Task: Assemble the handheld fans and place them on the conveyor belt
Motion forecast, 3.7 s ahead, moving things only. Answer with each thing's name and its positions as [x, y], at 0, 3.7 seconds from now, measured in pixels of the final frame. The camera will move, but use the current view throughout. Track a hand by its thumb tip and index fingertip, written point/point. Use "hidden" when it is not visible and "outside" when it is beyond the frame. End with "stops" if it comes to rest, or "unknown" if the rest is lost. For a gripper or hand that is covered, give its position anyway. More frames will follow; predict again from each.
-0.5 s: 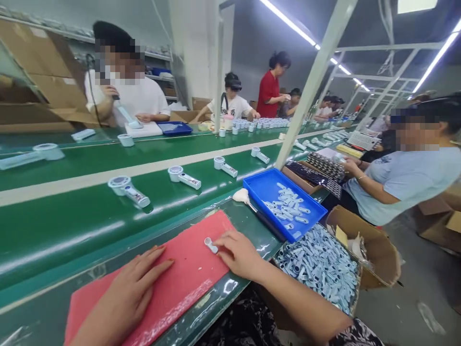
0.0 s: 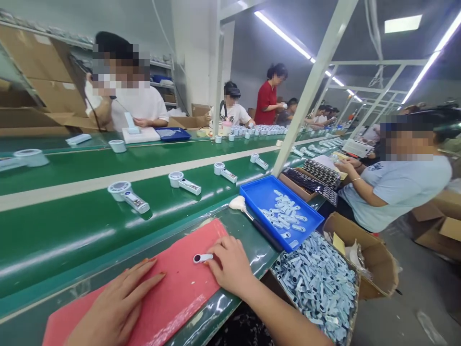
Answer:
left hand: [138, 300]/[163, 275] [146, 315]/[165, 288]

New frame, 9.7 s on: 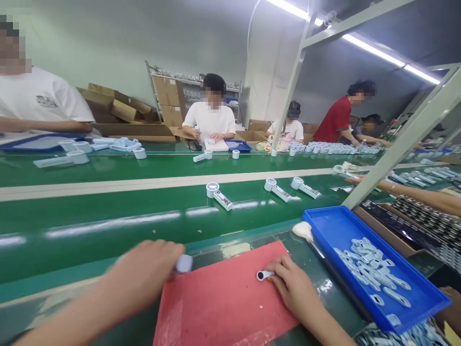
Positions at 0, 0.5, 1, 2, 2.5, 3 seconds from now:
light blue handheld fan body: [179, 261] [231, 303] [224, 301] [208, 235] [211, 199] [211, 199]
small light blue fan handle cover: [266, 275] [257, 272] [232, 297] [215, 241] [216, 204] [216, 204]
left hand: [164, 259]/[170, 267] [225, 306]/[223, 288] [228, 298]/[233, 298] [213, 247]/[216, 244] unknown
right hand: [274, 274]/[264, 274] [266, 280]/[260, 275] [239, 299]/[238, 301] [301, 295]/[291, 273] [362, 251]/[357, 244] [308, 246]/[301, 240]

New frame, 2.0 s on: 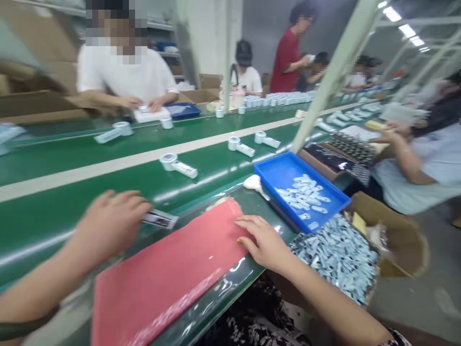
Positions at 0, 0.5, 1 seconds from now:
light blue handheld fan body: [150, 217] [143, 180] [143, 180]
small light blue fan handle cover: [158, 220] [147, 184] [147, 184]
right hand: [241, 238]/[233, 224] [296, 188]/[293, 184] [249, 198]/[244, 194]

